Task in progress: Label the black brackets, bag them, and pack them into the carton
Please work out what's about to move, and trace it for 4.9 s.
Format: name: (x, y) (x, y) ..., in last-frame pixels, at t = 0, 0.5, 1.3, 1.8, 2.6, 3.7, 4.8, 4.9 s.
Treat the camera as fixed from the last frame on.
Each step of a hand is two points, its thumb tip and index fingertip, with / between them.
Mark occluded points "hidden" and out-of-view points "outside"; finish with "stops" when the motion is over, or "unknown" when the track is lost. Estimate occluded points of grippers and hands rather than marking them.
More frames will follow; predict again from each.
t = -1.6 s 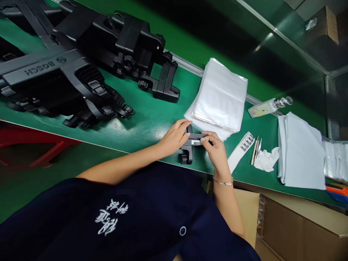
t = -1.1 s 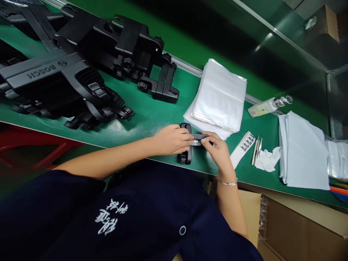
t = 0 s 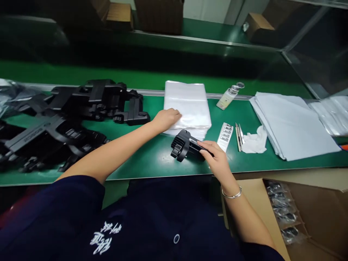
black plastic bracket: (189, 145) (200, 148) (220, 156) (212, 158) (202, 162) (221, 179) (187, 158) (185, 164)
clear plastic bag: (188, 105) (187, 106) (169, 143) (169, 135) (166, 144) (177, 140) (207, 166) (203, 168)
clear plastic bag: hidden hidden (163, 127) (159, 121) (158, 133) stops
left hand: (177, 119)/(180, 119) (178, 108)/(177, 112) (183, 177)/(192, 163) (179, 148)/(179, 148) (176, 171)/(181, 157) (194, 147)/(193, 149) (194, 153)/(205, 147) (181, 162)/(191, 151)
right hand: (201, 149)/(195, 142) (215, 153)/(211, 145) (232, 163)/(233, 159) unknown

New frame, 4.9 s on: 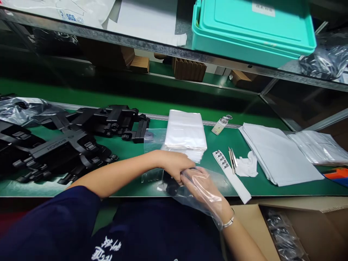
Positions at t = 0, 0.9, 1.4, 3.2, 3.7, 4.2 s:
black plastic bracket: (182, 181) (208, 197) (306, 241) hidden hidden hidden
clear plastic bag: (198, 188) (209, 190) (308, 240) hidden hidden hidden
left hand: (178, 179)/(188, 170) (203, 211)/(223, 182) (197, 189)/(201, 184) (196, 187)/(202, 185) (190, 185)/(197, 182) (138, 159)/(145, 154)
right hand: (189, 183)/(175, 179) (200, 203)/(202, 198) (341, 260)/(333, 260) (243, 205)/(243, 208) unknown

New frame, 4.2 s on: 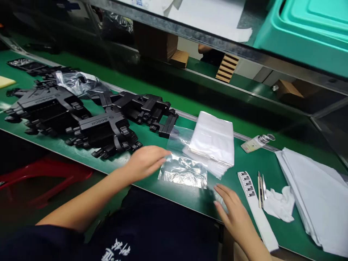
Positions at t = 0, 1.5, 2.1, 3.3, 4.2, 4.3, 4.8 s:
black plastic bracket: (103, 125) (204, 185) (208, 187) (195, 186) (193, 179) (194, 183) (194, 184)
left hand: (165, 159)/(170, 155) (204, 192)/(210, 180) (207, 191)/(201, 170) (181, 193)/(190, 169) (185, 174)/(188, 155) (186, 169)/(188, 158) (187, 199)/(190, 171)
right hand: (219, 204)/(214, 191) (203, 195)/(212, 172) (234, 195)/(221, 195) (208, 201)/(215, 185) (219, 206)/(222, 188) (219, 210)/(220, 191) (224, 183)/(219, 199)

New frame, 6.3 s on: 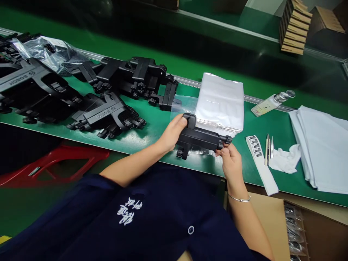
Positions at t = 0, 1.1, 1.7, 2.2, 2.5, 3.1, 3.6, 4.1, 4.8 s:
black plastic bracket: (200, 138) (219, 150) (223, 152) (207, 149) (194, 146) (188, 141) (196, 140) stops
white label strip: (262, 165) (262, 165) (262, 165) (262, 165) (262, 165) (257, 152) (253, 161) (246, 161) (249, 165)
left hand: (186, 118)/(190, 119) (214, 144)/(219, 120) (198, 162)/(209, 133) (190, 136)/(198, 143) (188, 125)/(198, 136) (187, 124)/(187, 120) (217, 145)/(217, 140) (250, 152)/(252, 145) (246, 169)/(251, 152)
right hand: (221, 148)/(216, 146) (230, 145)/(215, 142) (234, 168)/(240, 145) (230, 151)/(224, 154) (201, 155)/(210, 152) (257, 155)/(257, 149) (262, 164)/(261, 168) (277, 163)/(270, 167) (270, 166)/(266, 162)

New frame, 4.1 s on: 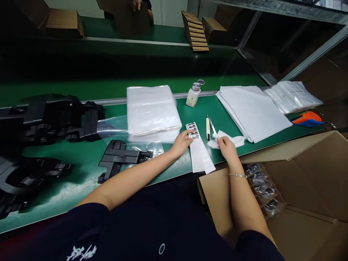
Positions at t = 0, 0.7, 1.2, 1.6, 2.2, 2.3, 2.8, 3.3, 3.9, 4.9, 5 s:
black plastic bracket: (121, 157) (121, 157) (125, 159) (112, 162) (111, 163) (111, 163) (116, 161) (116, 164) (130, 160) (162, 153) (159, 162)
clear plastic bag: (128, 141) (128, 141) (128, 141) (128, 141) (128, 141) (128, 141) (128, 141) (128, 141) (128, 147) (134, 147) (132, 143)
small barcode label: hidden (203, 137) (158, 149) (133, 158) (132, 159) (132, 159) (134, 159) (132, 161) (145, 159) hidden hidden
left hand: (195, 139)/(195, 132) (193, 156)/(193, 139) (117, 156)/(125, 147) (122, 157)/(129, 147) (122, 157)/(130, 147) (122, 157)/(129, 147) (126, 170)/(132, 163) (121, 165)/(127, 153) (109, 152)/(118, 151) (139, 160)/(138, 163) (134, 157)/(136, 159)
right hand: (216, 138)/(216, 143) (207, 144)/(206, 142) (162, 145)/(165, 149) (135, 153)/(140, 157) (134, 154)/(139, 158) (134, 154)/(138, 158) (143, 159)/(139, 147) (145, 160)/(136, 148) (158, 163)/(150, 159) (180, 159)/(177, 147) (179, 166)/(178, 148)

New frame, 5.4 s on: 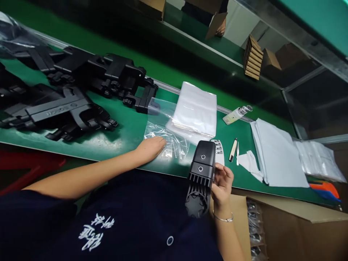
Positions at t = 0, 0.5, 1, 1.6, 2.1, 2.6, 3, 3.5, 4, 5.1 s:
black plastic bracket: (201, 176) (177, 153) (169, 146) (168, 159) (171, 155) (176, 158) (207, 184) (252, 226) (251, 233) (245, 215)
clear plastic bag: (166, 132) (151, 127) (187, 158) (184, 160) (180, 151) (176, 165) (193, 189) (225, 218) (247, 230) (240, 213)
left hand: (163, 146)/(163, 149) (167, 146)/(176, 142) (205, 196)/(218, 202) (166, 162)/(176, 151) (168, 164)/(174, 130) (179, 156)/(181, 146) (210, 191)/(210, 178) (244, 211)/(255, 200) (203, 180)/(200, 177) (197, 179)/(198, 177)
right hand: (211, 183)/(222, 168) (187, 167)/(191, 159) (177, 156)/(177, 146) (210, 158)/(218, 141) (179, 132)/(185, 143) (204, 137)/(200, 134) (221, 189)/(220, 173) (276, 236)/(266, 226) (267, 242)/(268, 246) (248, 225)/(248, 224)

